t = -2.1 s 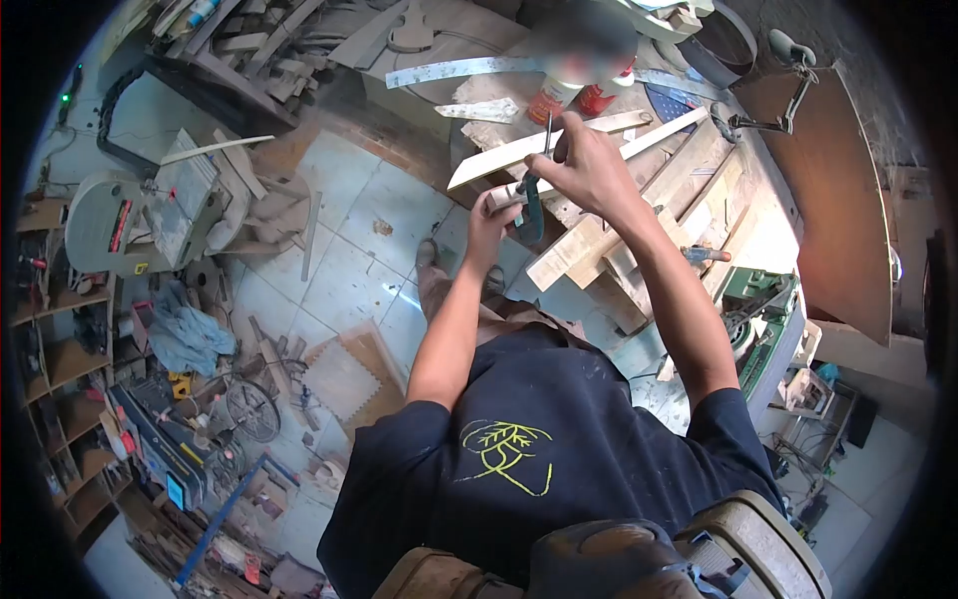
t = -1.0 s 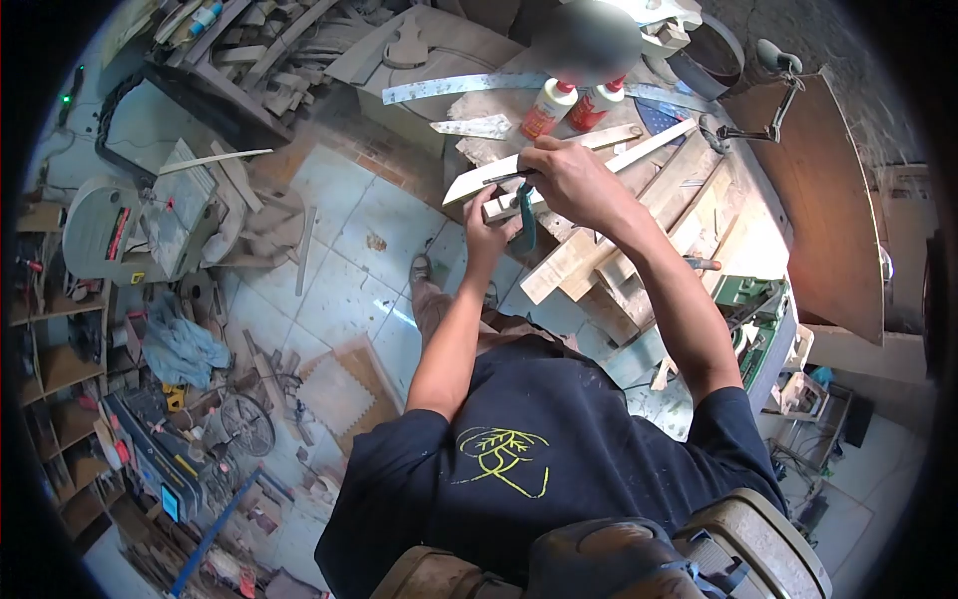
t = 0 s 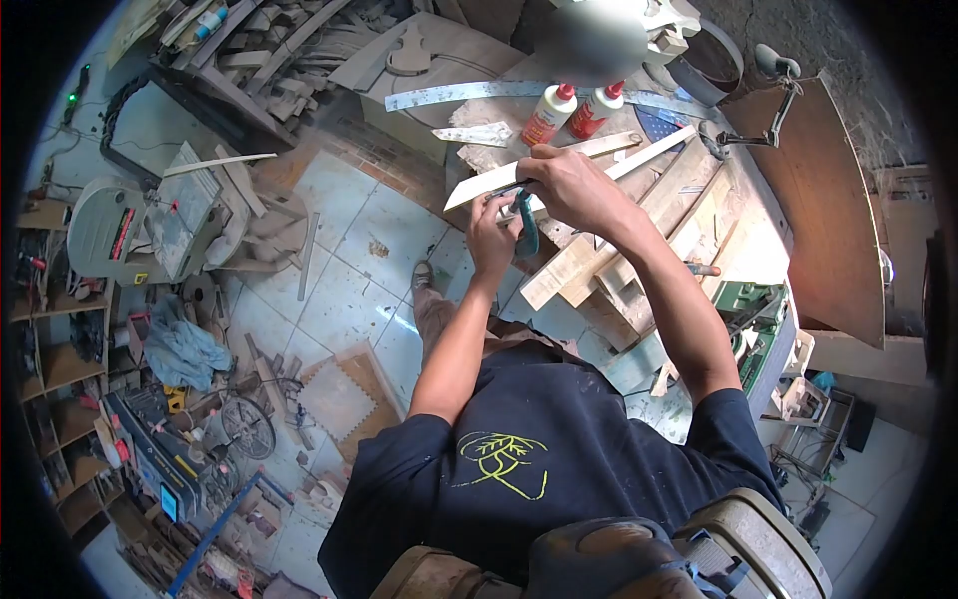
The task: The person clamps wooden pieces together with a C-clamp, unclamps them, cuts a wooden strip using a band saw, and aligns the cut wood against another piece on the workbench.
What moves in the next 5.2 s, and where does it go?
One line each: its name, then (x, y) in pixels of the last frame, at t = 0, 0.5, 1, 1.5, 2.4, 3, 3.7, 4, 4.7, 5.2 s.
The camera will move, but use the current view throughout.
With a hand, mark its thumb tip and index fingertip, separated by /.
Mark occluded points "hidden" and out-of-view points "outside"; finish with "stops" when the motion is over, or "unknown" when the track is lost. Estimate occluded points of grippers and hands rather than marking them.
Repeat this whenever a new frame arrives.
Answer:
long pale wooden strip with glued end block: (618, 171) (621, 170) (621, 170) (621, 170) (627, 167) (591, 185) (588, 185) (588, 185) (588, 184) (628, 157)
left hand: (520, 219)/(512, 200) (529, 253)/(513, 241) (552, 245)/(541, 234) (555, 243)/(541, 240) (511, 233)/(488, 213) (512, 223)/(506, 201) (510, 222)/(507, 204) (510, 222)/(506, 203) (509, 219)/(507, 203) (506, 217)/(491, 199)
right hand: (534, 187)/(529, 179) (533, 188)/(530, 180) (527, 185)/(534, 177) (533, 159)/(505, 132) (537, 191)/(539, 174) (530, 221)/(523, 203) (525, 216)/(519, 202) (533, 212)/(528, 201) (528, 218)/(524, 199) (554, 185)/(520, 148)

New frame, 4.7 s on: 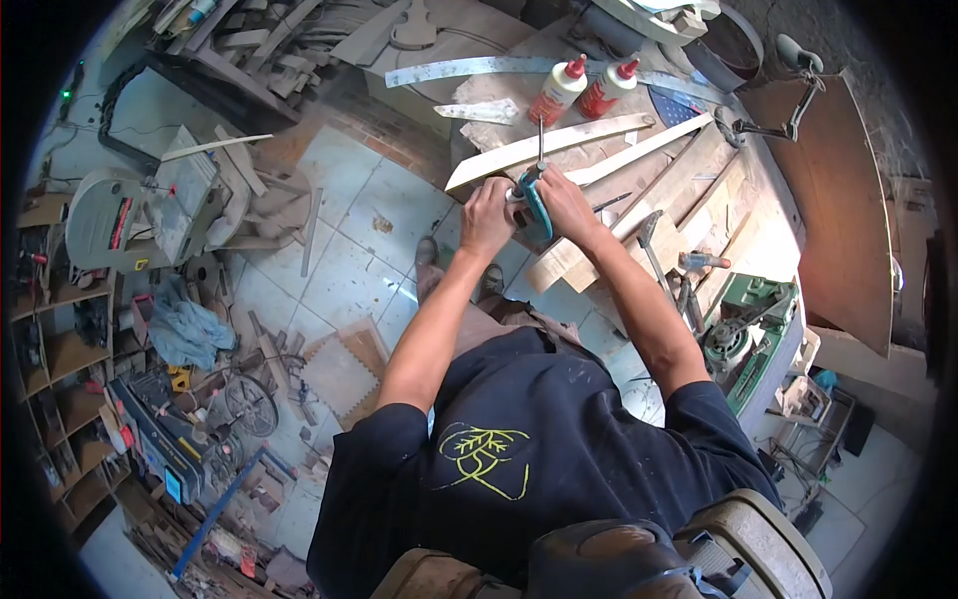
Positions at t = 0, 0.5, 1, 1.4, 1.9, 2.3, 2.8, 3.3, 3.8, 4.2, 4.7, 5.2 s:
teal C-clamp: (536, 202) (528, 199) (534, 204) (531, 201) (541, 200) (544, 199) (544, 198) (544, 198) (538, 200) (552, 213) (543, 210) (547, 199)
long pale wooden strip with glued end block: (596, 171) (640, 144) (553, 182) (553, 182) (553, 182) (603, 164) (603, 166) (606, 164) (638, 144) (611, 166) stops
left hand: (512, 203)/(509, 186) (507, 202)/(492, 183) (554, 209)/(547, 216) (552, 205)/(545, 210) (569, 208)/(553, 209) (517, 206)/(510, 180) (516, 202)/(513, 183) (515, 204)/(512, 185) (533, 202)/(521, 183) (527, 194)/(533, 189) (561, 205)/(546, 210) (550, 185)/(544, 203)
right hand: (531, 203)/(528, 182) (558, 171)/(522, 132) (544, 172)/(539, 151) (541, 173)/(549, 157) (544, 174)/(556, 151) (548, 197)/(540, 174) (546, 191)/(537, 179) (553, 189)/(539, 171) (546, 180)/(560, 160) (572, 214)/(588, 205) (570, 196)/(590, 207) (560, 165)/(573, 185)

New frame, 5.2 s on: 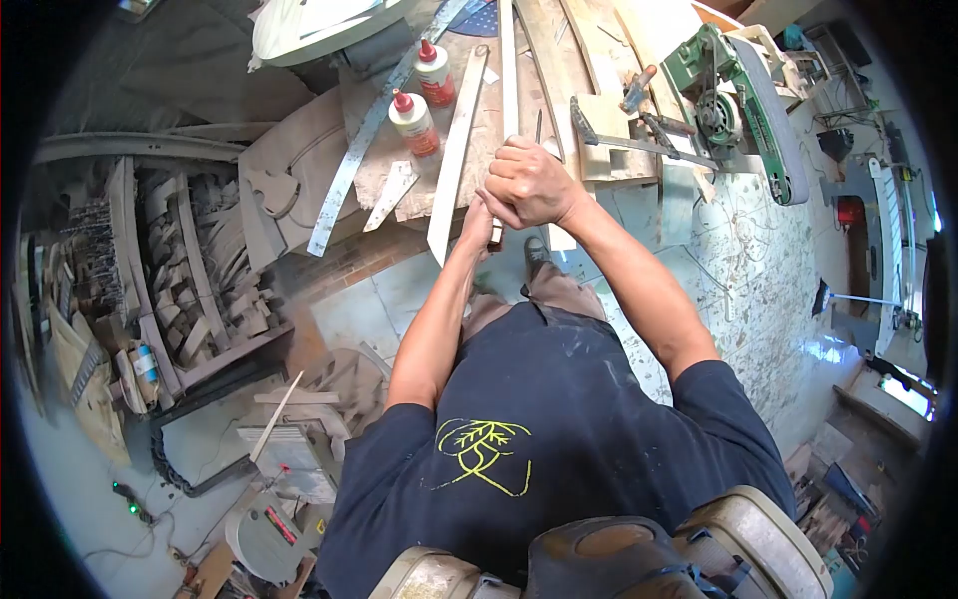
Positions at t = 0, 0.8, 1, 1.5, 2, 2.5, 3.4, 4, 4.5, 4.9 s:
teal C-clamp: (509, 225) (494, 185) (483, 187) (513, 229) (519, 228) (521, 231) (516, 235) (510, 236) (494, 235) (487, 235)
left hand: (492, 187)/(503, 200) (490, 191)/(505, 203) (491, 198)/(501, 207) (491, 192)/(499, 210) (488, 196)/(494, 211) (488, 205)/(494, 210) (486, 199)/(499, 207) (482, 207)/(494, 210) (484, 213)/(493, 215) (484, 212)/(496, 219)
right hand: (487, 193)/(511, 195) (482, 211)/(504, 187) (482, 210)/(498, 195) (487, 209)/(492, 193) (470, 222)/(472, 212) (457, 230)/(471, 215) (452, 222)/(490, 209) (449, 224)/(480, 210) (465, 223)/(472, 213) (477, 215)/(469, 212)

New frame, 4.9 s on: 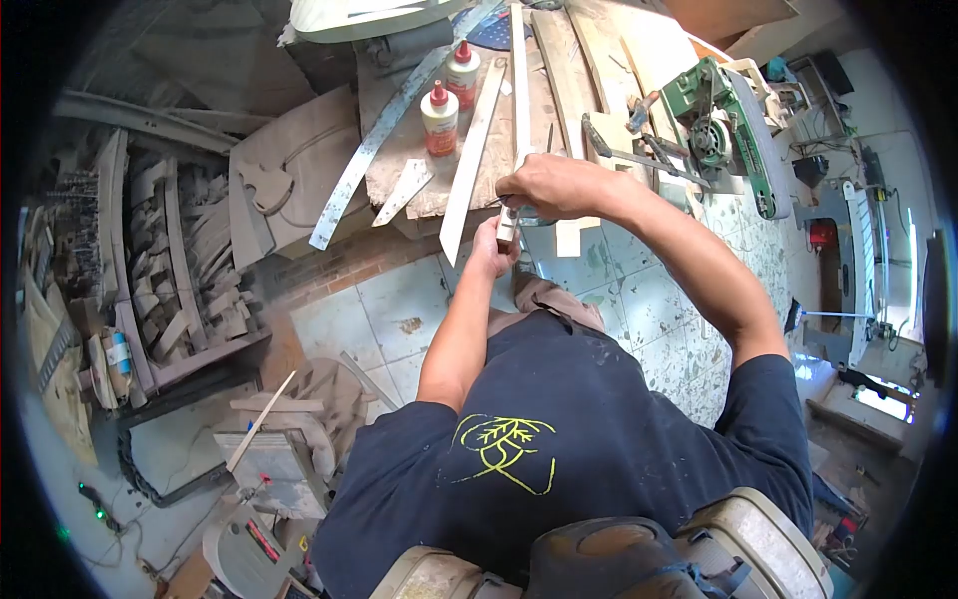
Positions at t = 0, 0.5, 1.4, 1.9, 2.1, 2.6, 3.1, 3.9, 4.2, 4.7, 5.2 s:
teal C-clamp: (530, 222) (543, 225) (548, 226) (550, 227) (543, 227) (541, 225) (536, 217) (536, 217) (542, 225) (540, 225) (529, 229)
left hand: (499, 214)/(511, 221) (526, 224)/(511, 204) (522, 219)/(506, 198) (523, 220)/(507, 199) (521, 227)/(502, 205) (571, 228)/(546, 223) (544, 219)/(534, 224) (537, 223)/(534, 227) (538, 220)/(530, 223) (565, 219)/(560, 234) (545, 218)/(547, 224)
right hand: (523, 202)/(513, 199) (509, 202)/(521, 195) (508, 200)/(522, 195) (513, 200)/(525, 195) (507, 199)/(522, 194) (498, 192)/(518, 191) (530, 187)/(510, 197) (531, 191)/(523, 178) (530, 199)/(527, 181) (566, 215)/(543, 210) (530, 235)/(539, 214)

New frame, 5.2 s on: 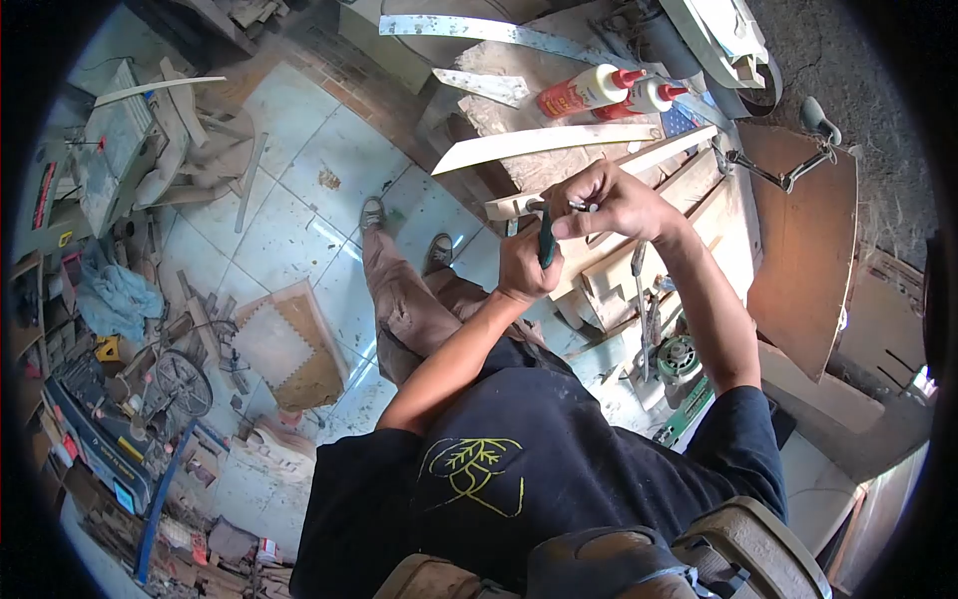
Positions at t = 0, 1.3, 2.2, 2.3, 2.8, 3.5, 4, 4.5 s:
teal C-clamp: (546, 232) (568, 249) (564, 243) (565, 244) (562, 238) (564, 237) (551, 216) (549, 214)
long pale wooden strip with glued end block: (632, 165) (672, 223) (663, 203) (664, 202) (539, 198) (620, 197) (639, 206) (631, 204)
left hand: (557, 244)/(551, 249) (522, 219)/(525, 192) (522, 214)/(529, 183) (523, 215)/(529, 187) (527, 220)/(525, 193) (532, 215)/(528, 192) (530, 211)/(530, 192) (522, 207)/(528, 192)
right hand: (558, 235)/(584, 234) (570, 207)/(575, 207) (562, 211)/(573, 205) (564, 217)/(575, 206) (589, 231)/(582, 205) (607, 203)/(588, 143) (558, 214)/(559, 203) (552, 213)/(550, 197)

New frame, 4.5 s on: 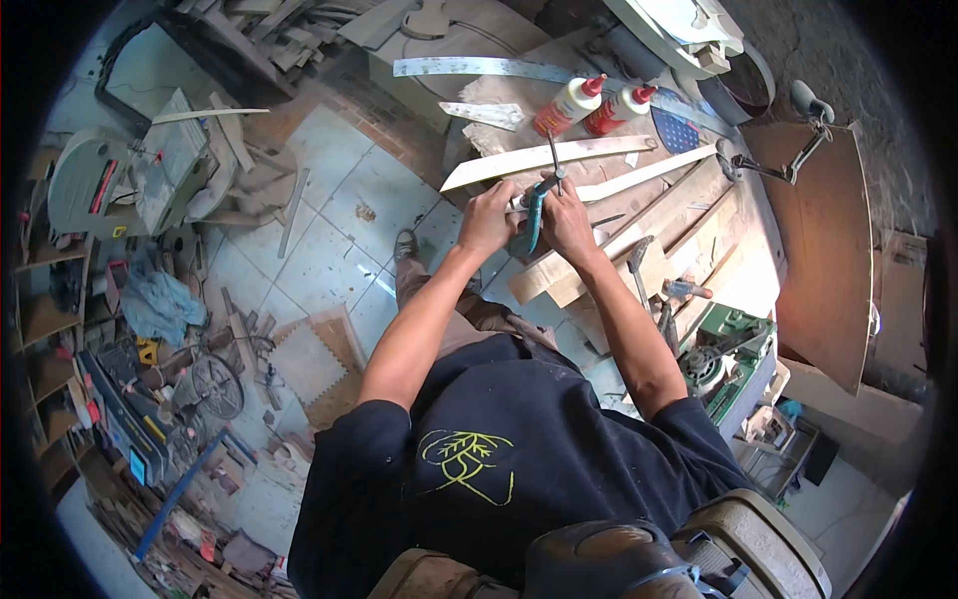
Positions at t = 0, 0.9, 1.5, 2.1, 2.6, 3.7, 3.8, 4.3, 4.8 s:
long pale wooden strip with glued end block: (602, 190) (643, 173) (604, 188) (600, 192) (601, 192) (625, 194) stops
left hand: (512, 209)/(515, 194) (544, 248)/(531, 235) (547, 235)/(534, 231) (515, 218)/(514, 193) stops
right hand: (539, 212)/(535, 197) (551, 186)/(567, 182) (543, 218)/(537, 193) (541, 212)/(536, 198) (542, 213)/(535, 198) (535, 217)/(546, 194) (534, 217)/(544, 193) (540, 211)/(542, 190) (536, 210)/(539, 189)

